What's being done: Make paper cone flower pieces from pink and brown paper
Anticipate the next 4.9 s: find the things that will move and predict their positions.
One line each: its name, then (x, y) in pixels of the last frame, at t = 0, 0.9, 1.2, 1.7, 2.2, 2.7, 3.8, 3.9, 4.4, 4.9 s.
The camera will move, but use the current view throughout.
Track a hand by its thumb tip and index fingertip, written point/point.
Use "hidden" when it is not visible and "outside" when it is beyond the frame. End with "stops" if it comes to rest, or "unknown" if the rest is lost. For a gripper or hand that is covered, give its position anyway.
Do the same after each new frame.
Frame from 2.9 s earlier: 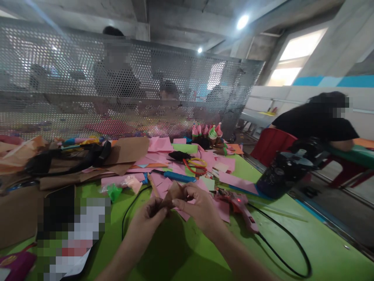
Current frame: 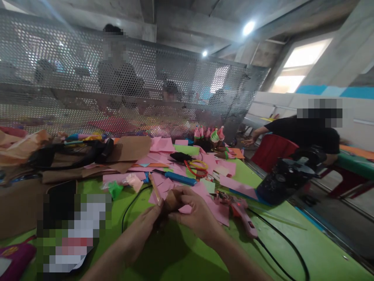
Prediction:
brown paper cone: (171, 202) (175, 203) (173, 200) (176, 199) (177, 199) (180, 194) (175, 199) stops
left hand: (162, 199)/(172, 210) (174, 203)/(177, 203) (170, 202)/(171, 201) (172, 206)/(174, 211) (173, 206)/(175, 212) (171, 205)/(171, 213) (173, 206)/(166, 217) (172, 206)/(167, 218) (172, 207)/(170, 217) (171, 206)/(168, 213)
right hand: (167, 216)/(168, 211) (167, 222)/(175, 221) (170, 212)/(172, 213) (177, 196)/(177, 203) (173, 201)/(173, 209) (174, 200)/(171, 206) (179, 192)/(176, 206) (178, 193)/(176, 206) (176, 197)/(173, 210) (173, 206)/(174, 210)

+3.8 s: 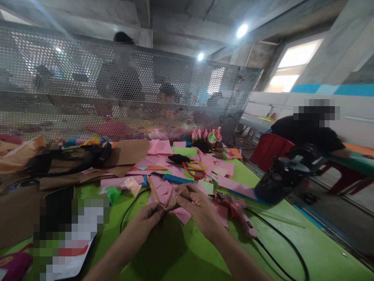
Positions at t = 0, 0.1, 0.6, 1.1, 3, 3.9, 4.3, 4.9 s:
brown paper cone: (172, 201) (172, 201) (173, 200) (174, 199) (170, 203) (163, 195) (159, 192) (159, 191)
red-handled scissors: (190, 169) (190, 169) (190, 169) (190, 169) (190, 169) (190, 169) (191, 170) (206, 169)
right hand: (176, 194)/(173, 208) (175, 195)/(173, 209) (173, 199)/(170, 212) (170, 208)/(172, 213) (167, 212)/(170, 214) (205, 176)/(199, 168) (190, 169)/(191, 164) (198, 175)/(195, 166)

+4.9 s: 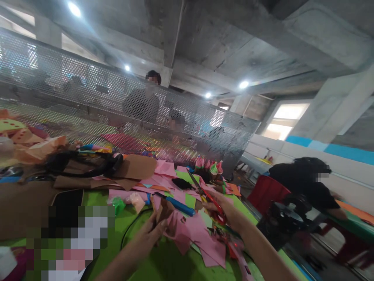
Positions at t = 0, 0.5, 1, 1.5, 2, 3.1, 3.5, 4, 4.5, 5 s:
brown paper cone: (164, 212) (167, 214) (166, 222) (165, 228) (166, 230) (169, 220) (168, 221) (173, 222) (170, 229) (170, 220)
red-handled scissors: (209, 199) (203, 224) (197, 234) (197, 235) (199, 237) (195, 202) (190, 194) (193, 198) stops
left hand: (167, 218)/(168, 212) (171, 222)/(172, 208) (172, 226)/(174, 210) (172, 232)/(175, 219) (173, 234)/(176, 223) (173, 232)/(175, 215) (173, 234)/(175, 219) (175, 242)/(174, 222) (171, 242)/(172, 226) (175, 232)/(174, 215)
right hand: (200, 204)/(198, 194) (199, 247)/(194, 212) (194, 263)/(190, 222) (194, 264)/(190, 226) (195, 262)/(191, 226) (193, 206)/(192, 198) (193, 198)/(187, 188) (172, 230)/(167, 220) (175, 228)/(170, 228) (177, 214)/(175, 214)

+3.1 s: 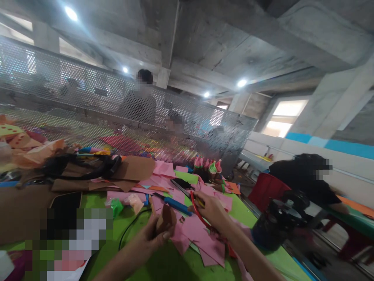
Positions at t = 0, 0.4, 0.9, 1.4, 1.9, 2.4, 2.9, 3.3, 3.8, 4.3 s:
brown paper cone: (167, 219) (166, 220) (171, 221) (168, 229) (168, 219) (168, 220) (167, 222) stops
red-handled scissors: (193, 201) (188, 193) (193, 197) stops
left hand: (170, 231)/(173, 214) (170, 233)/(173, 218) (172, 241)/(172, 221) (169, 242)/(171, 226) (172, 232)/(172, 215) unknown
right hand: (191, 205)/(190, 197) (192, 197)/(185, 188) (169, 230)/(164, 220) (173, 227)/(168, 228) (174, 214)/(172, 214) (166, 227)/(166, 227) (165, 231)/(164, 232) (164, 227)/(163, 232) (165, 230)/(164, 232) (171, 220)/(171, 226)

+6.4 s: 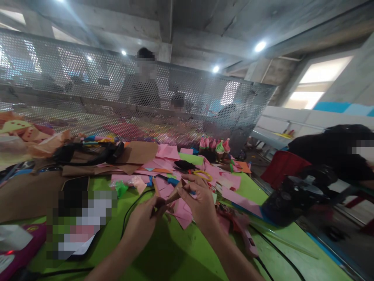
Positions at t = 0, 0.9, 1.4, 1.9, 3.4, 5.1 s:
brown paper cone: (172, 197) (173, 194) (173, 193) (165, 200) (164, 198) hidden
left hand: (165, 205)/(167, 207) (160, 202)/(164, 210) (159, 203)/(162, 211) (162, 195)/(172, 201) (160, 192)/(167, 199) unknown
right hand: (180, 187)/(178, 195) (180, 186)/(180, 195) (179, 188)/(178, 196) (165, 204)/(165, 204) (165, 206)/(164, 204) unknown

